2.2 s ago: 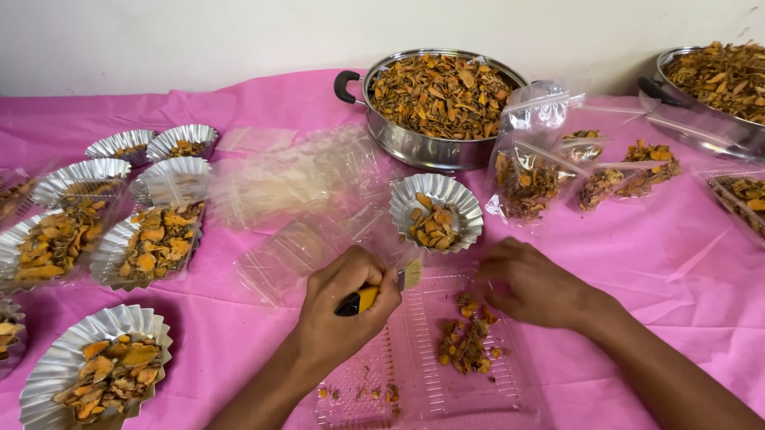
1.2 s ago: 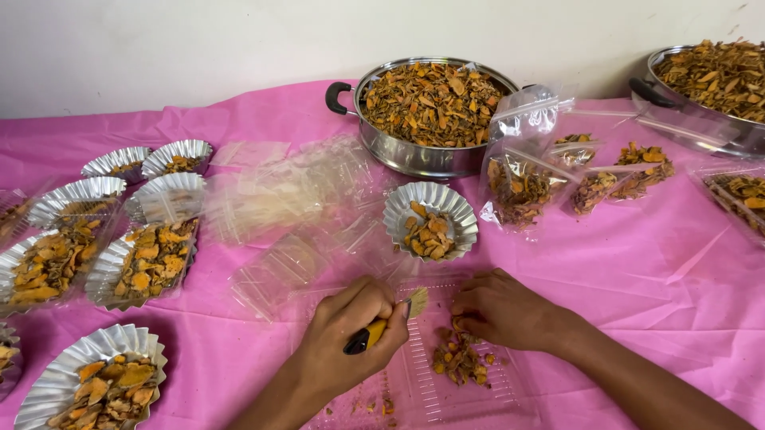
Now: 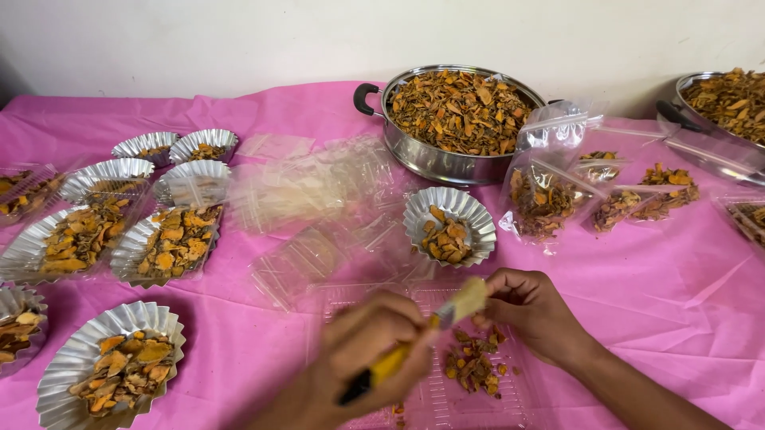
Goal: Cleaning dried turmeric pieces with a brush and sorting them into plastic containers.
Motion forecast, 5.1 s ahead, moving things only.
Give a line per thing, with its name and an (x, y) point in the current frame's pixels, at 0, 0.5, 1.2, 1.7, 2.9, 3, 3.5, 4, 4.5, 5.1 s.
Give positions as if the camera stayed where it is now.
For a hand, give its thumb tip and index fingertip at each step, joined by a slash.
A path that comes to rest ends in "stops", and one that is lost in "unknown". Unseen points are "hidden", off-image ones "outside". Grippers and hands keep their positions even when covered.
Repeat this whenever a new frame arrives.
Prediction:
yellow-handled paintbrush: (412, 343) (412, 346) (373, 285) (387, 307) (421, 344) (436, 341) (404, 327) (408, 315) (413, 332) (421, 330)
dried turmeric piece: hidden hidden hidden (471, 341) (466, 301) (472, 299) (469, 252) hidden hidden hidden
dried turmeric piece: hidden hidden hidden hidden hidden hidden hidden (453, 364) (466, 303) (476, 289)
left hand: (432, 337)/(417, 343) (423, 330)/(415, 351) (389, 266)/(375, 288) (407, 289)/(385, 311) (441, 329)/(408, 352) (454, 335)/(434, 350) (418, 312)/(404, 339) (422, 323)/(428, 307) (423, 335)/(438, 330) (431, 330)/(444, 325)
right hand: (477, 306)/(475, 306) (482, 294)/(476, 290) (469, 277)/(485, 290) (481, 358)/(458, 328) (468, 301)/(467, 301) (469, 300)/(467, 297) (477, 257)/(474, 271) (461, 364)/(452, 365) (468, 306)/(455, 302) (482, 291)/(463, 282)

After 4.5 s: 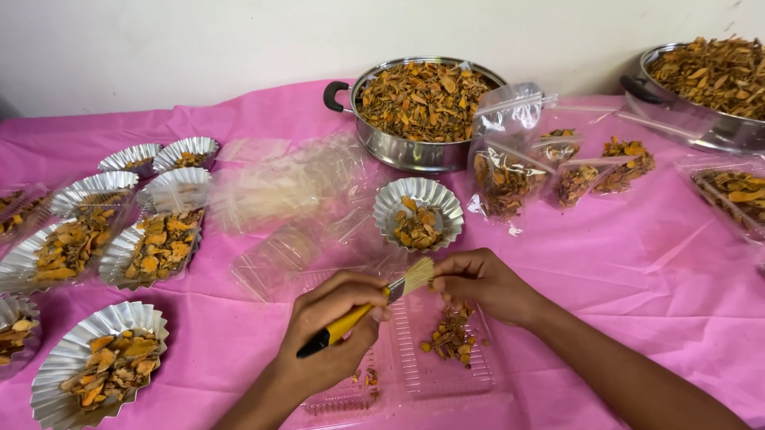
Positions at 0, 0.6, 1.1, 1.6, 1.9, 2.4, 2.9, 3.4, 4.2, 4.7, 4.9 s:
yellow-handled paintbrush: (366, 308) (371, 305) (364, 302) (356, 310) (361, 324) (373, 339) (381, 332) (364, 332) (366, 341) (359, 321) (354, 321)
dried turmeric piece: (433, 283) (442, 269) (427, 245) hidden hidden hidden hidden hidden hidden hidden hidden
pinch of dried turmeric pieces: hidden hidden (444, 337) (443, 338) (443, 335) (440, 303) (442, 294) (442, 289) (434, 293) (418, 221) hidden
left hand: (377, 310)/(389, 305) (380, 305)/(391, 299) (375, 303)/(384, 302) (364, 314)/(375, 310) (368, 323)/(380, 318) (381, 340)/(395, 335) (393, 337)/(399, 335) (373, 332)/(379, 328) (382, 354)/(384, 344) (370, 320)/(374, 316) (365, 318)/(369, 318)
right hand: (435, 285)/(423, 283) (448, 270)/(431, 264) (434, 263)/(427, 250) (461, 357)/(433, 327) (450, 340)/(432, 334) (443, 306)/(431, 303) (450, 296)/(441, 285) (452, 292)/(444, 280) (446, 301)/(437, 288) (421, 231)/(422, 210) (443, 248)/(447, 256)

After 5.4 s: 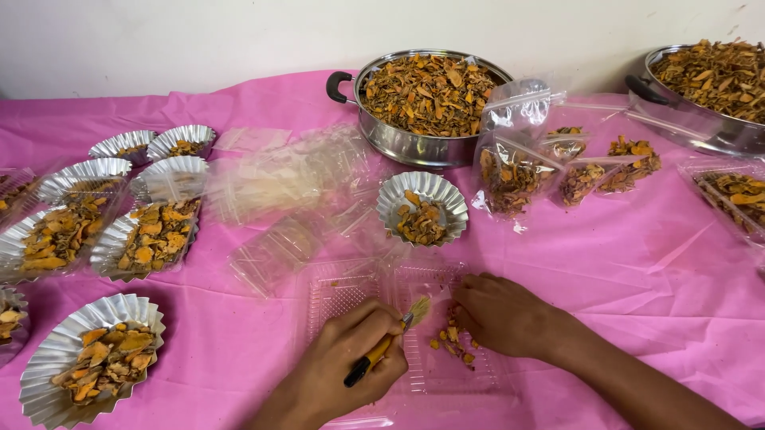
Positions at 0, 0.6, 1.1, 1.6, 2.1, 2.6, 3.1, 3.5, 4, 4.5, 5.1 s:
yellow-handled paintbrush: (387, 340) (392, 347) (392, 354) (392, 347) (405, 353) (410, 341) (383, 334) (367, 317) (374, 326) (382, 331) (386, 334)
pinch of dried turmeric pieces: (455, 322) (444, 337) (442, 331) (456, 295) (461, 290) (474, 280) (465, 284) (435, 223) hidden hidden hidden
pinch of small turmeric bits: hidden hidden hidden (452, 356) (452, 356) (452, 356) (452, 356) (452, 356) (452, 356) (444, 369) (455, 365)
left hand: (391, 343)/(393, 346) (394, 349)/(391, 355) (395, 356)/(390, 363) (406, 348)/(411, 340) (406, 354)/(415, 358) (421, 343)/(421, 334) (399, 326)/(395, 333) (379, 312)/(382, 309) (384, 324)/(385, 327) (393, 330)/(389, 332) (397, 332)/(395, 332)
right hand: (456, 311)/(468, 319) (460, 352)/(440, 323) (450, 339)/(448, 342) (457, 299)/(446, 289) (455, 294)/(446, 284) (457, 288)/(450, 277) (459, 292)/(454, 281) (433, 222)/(442, 229) (454, 357)/(422, 312) (462, 371)/(431, 364) (486, 373)/(449, 369)

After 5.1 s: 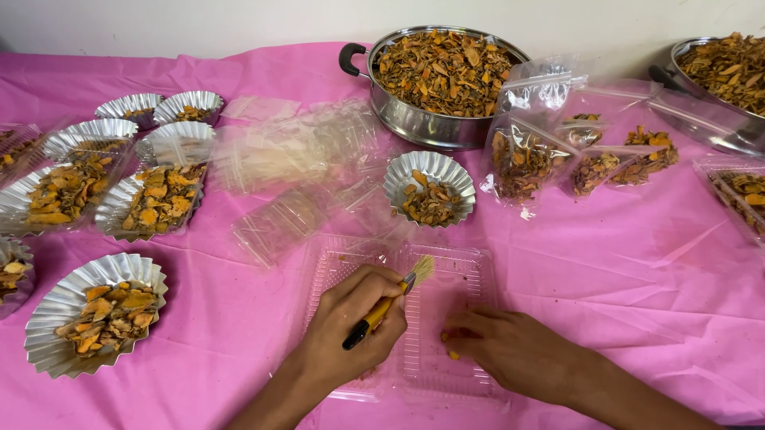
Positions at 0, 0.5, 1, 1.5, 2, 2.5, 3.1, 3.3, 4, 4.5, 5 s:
yellow-handled paintbrush: (387, 303) (388, 304) (391, 305) (394, 309) (393, 315) (382, 310) (379, 309) (377, 308) (382, 319) stops
pinch of small turmeric bits: (452, 343) (457, 346) (456, 341) (458, 338) (461, 278) (439, 200) hidden hidden hidden hidden hidden
right hand: (481, 352)/(446, 346) (473, 341)/(454, 330) (458, 359)/(446, 343) (453, 344)/(470, 350) (455, 274)/(445, 267) (439, 202)/(433, 201) (448, 210)/(428, 203) (454, 204)/(438, 196) (481, 341)/(493, 339) (489, 340)/(494, 335) (481, 357)/(474, 351)

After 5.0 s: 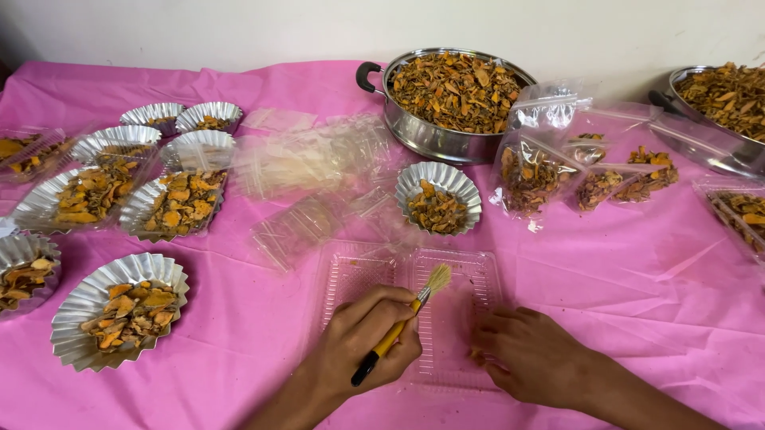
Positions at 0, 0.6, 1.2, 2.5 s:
yellow-handled paintbrush: (400, 325) (401, 326) (402, 325) (398, 305)
pinch of turmeric crumbs: (477, 354) (471, 357) (463, 348) (454, 211)
left hand: (410, 316)/(408, 317) (409, 319)/(408, 316) (408, 318)/(406, 321) (409, 306)/(408, 300)
right hand: (488, 365)/(481, 359) (481, 377)/(481, 364) (466, 358)/(479, 359) (454, 220)/(467, 233)

